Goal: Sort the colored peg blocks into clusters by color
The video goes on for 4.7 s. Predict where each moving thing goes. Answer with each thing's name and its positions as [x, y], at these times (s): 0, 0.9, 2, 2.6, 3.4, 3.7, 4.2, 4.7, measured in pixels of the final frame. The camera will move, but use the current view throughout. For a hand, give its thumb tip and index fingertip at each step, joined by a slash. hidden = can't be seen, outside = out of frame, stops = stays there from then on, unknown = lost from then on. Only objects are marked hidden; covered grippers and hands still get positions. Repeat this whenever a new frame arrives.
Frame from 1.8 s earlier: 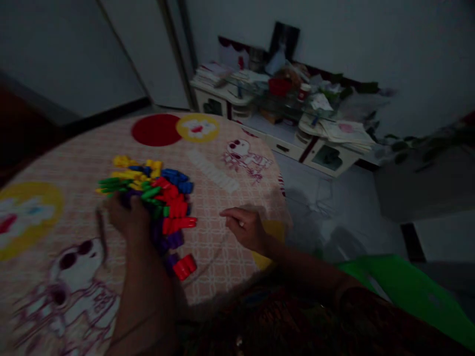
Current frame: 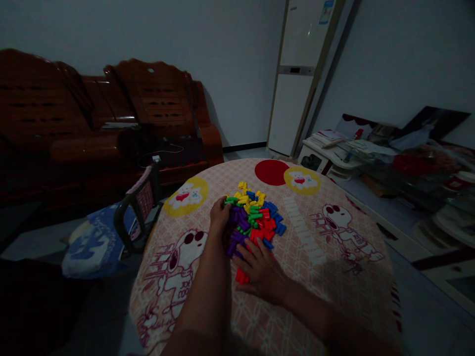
pile of colored peg blocks: [251, 222] [247, 222] [259, 216] stops
red peg block: hidden [264, 211] [289, 199] stops
left hand: [228, 204]/[227, 197] [227, 201]/[228, 198] [227, 202]/[228, 198] [261, 214]/[264, 205] [248, 209]/[248, 200] stops
right hand: [236, 289]/[232, 258] [264, 215]/[262, 214] [292, 200]/[291, 199] [273, 219]/[273, 217] [304, 205]/[301, 199] [299, 205]/[293, 201] [294, 206]/[293, 206] [291, 207]/[294, 192]

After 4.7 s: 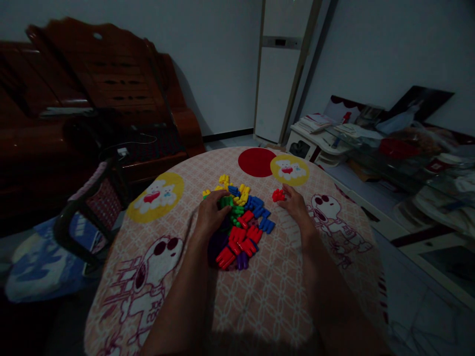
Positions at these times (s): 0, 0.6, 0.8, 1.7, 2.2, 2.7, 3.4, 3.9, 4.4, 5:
red peg block: [254, 234] [254, 234] [254, 234] [258, 234] [294, 200] [289, 199] stops
red peg block: hidden hidden hidden hidden hidden hidden hidden [244, 223] [241, 222] [255, 218]
right hand: [278, 201]/[281, 184] [277, 199]/[279, 194] [278, 197]/[281, 188] [257, 232]/[261, 228] [295, 202]/[292, 199] [290, 205]/[285, 195] [284, 204]/[285, 197] [282, 196]/[288, 190] [244, 229]/[245, 229] [276, 203]/[273, 204]

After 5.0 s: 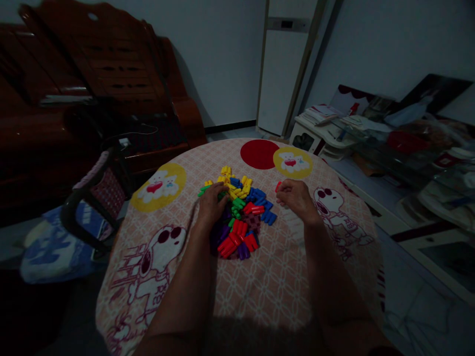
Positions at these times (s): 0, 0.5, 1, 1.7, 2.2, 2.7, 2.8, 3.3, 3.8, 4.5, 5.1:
red peg block: [257, 210] [255, 210] [289, 184] [296, 190] [293, 190] stops
red peg block: hidden hidden hidden hidden hidden hidden hidden [227, 248] [225, 248] [260, 213] [256, 213]
right hand: [278, 195]/[276, 196] [258, 212]/[260, 212] [290, 188]/[289, 187] [299, 186]/[299, 189] [298, 187]/[298, 190] [295, 188]/[296, 191] [294, 187]/[296, 193] [247, 219]/[250, 218] [228, 248]/[226, 245] [261, 211]/[256, 208] [254, 216]/[258, 213]

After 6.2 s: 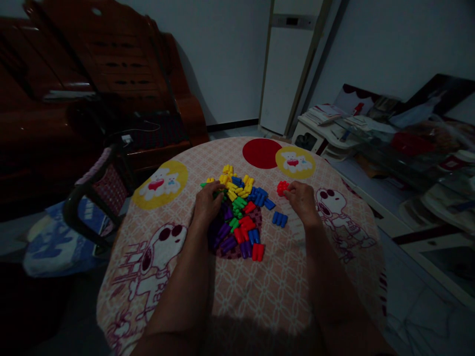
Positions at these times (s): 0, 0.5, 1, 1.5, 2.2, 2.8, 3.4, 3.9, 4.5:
red peg block: [289, 191] [289, 190] [298, 195] [298, 195] [298, 195] [293, 193] stops
red peg block: [246, 224] [246, 224] [246, 223] [251, 218] [314, 193] [300, 194] [297, 193] [302, 194] [297, 193]
right hand: [287, 191]/[285, 192] [284, 192]/[284, 193] [245, 225]/[248, 218] [252, 217]/[254, 219] [318, 191]/[318, 196] [296, 197]/[294, 189] [291, 195]/[288, 185] [309, 193]/[306, 187] [300, 194]/[296, 192]

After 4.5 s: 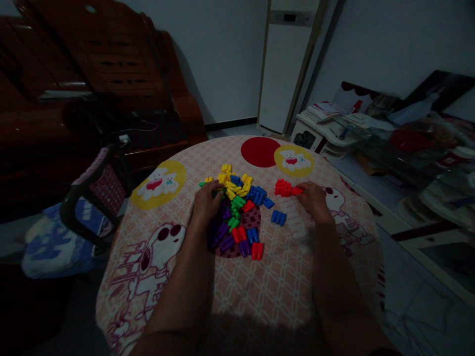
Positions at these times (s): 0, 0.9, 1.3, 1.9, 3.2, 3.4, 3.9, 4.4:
red peg block: [296, 191] [307, 199] [307, 199] [299, 203] [289, 195] stops
right hand: [298, 193]/[295, 190] [317, 186]/[311, 178] [307, 200]/[311, 201] [299, 199]/[299, 196] [293, 198]/[297, 195] [294, 198]/[297, 197] [237, 237]/[230, 237] unknown

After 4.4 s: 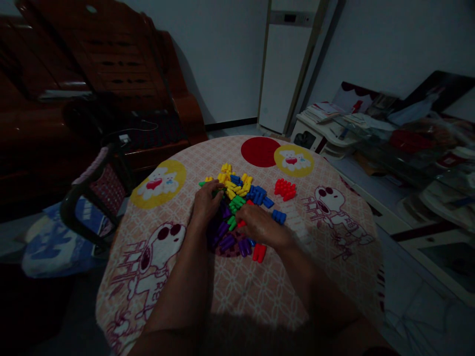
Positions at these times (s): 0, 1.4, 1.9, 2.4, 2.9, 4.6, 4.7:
red peg block: [259, 253] [259, 253] [259, 253] [259, 253] [256, 259] [271, 187] [272, 186]

